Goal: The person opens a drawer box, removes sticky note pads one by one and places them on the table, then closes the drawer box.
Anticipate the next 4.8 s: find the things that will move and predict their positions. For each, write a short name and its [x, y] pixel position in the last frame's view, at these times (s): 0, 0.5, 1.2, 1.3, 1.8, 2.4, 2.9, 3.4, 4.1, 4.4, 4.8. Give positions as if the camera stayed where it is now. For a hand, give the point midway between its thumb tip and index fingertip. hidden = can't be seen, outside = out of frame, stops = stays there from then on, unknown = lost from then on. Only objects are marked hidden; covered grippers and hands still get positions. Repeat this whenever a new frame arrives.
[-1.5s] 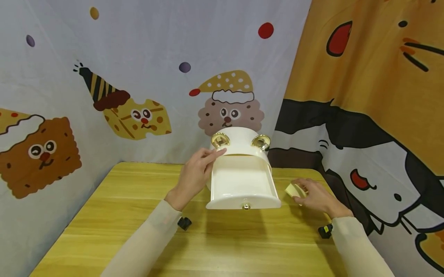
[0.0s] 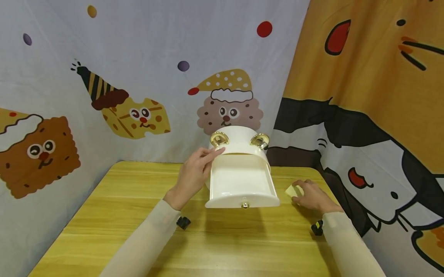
right hand: [295, 193] [296, 194] [293, 192] [291, 191] [288, 194] [282, 203] [280, 205] [268, 207] [253, 210] [249, 211] [245, 212]

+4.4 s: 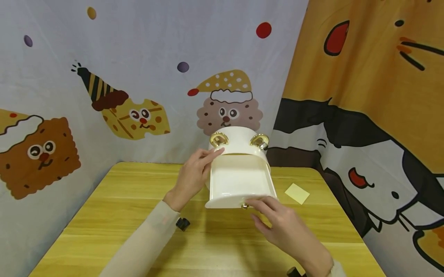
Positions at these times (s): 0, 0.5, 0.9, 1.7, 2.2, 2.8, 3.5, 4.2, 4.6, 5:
white arched drawer with gold knob: [242, 185] [242, 186] [242, 184] [240, 178] [239, 173] [239, 170] [239, 166] stops
right hand: [249, 211] [245, 212] [243, 208] [243, 199] [242, 189] [240, 182] [239, 175] [238, 171] stops

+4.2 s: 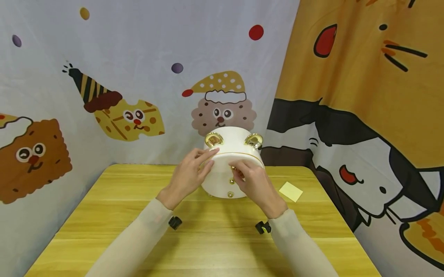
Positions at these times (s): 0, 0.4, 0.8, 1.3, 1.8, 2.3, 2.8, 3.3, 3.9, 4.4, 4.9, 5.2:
right hand: [233, 170] [233, 169] [233, 170] [233, 174] [234, 181] [234, 184] [232, 186] stops

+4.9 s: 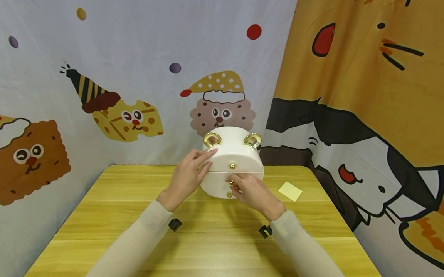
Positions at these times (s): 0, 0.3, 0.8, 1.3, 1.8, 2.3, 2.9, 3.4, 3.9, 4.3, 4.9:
white rectangular drawer with gold knob: [231, 182] [231, 182] [231, 182] [231, 183] [232, 184] [232, 185] [233, 186] [234, 189] [234, 191] [234, 193] [234, 195]
right hand: [230, 186] [230, 187] [230, 189] [231, 191] [231, 193] [232, 196] [232, 201] [234, 205] [235, 210] [234, 212] [235, 216]

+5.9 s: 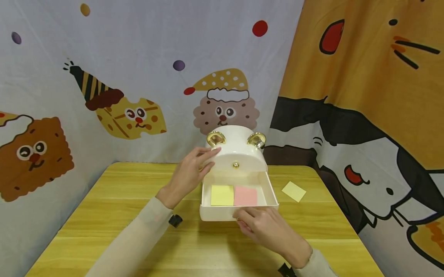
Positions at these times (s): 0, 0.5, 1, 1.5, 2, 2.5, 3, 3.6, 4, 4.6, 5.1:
right hand: [239, 222] [238, 225] [237, 227] [237, 228] [238, 225] [238, 220] [237, 206] [230, 191] [226, 185] [221, 189] [220, 195]

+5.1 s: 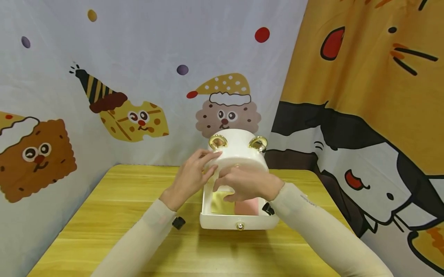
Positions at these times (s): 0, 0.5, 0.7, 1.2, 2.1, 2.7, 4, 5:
yellow sticky note pad: [223, 203] [223, 203] [223, 203] [220, 204] [221, 203] [222, 200] [227, 194] [236, 194]
right hand: [222, 197] [218, 203] [219, 206] [220, 210] [220, 208] [220, 206] [225, 197] [233, 197]

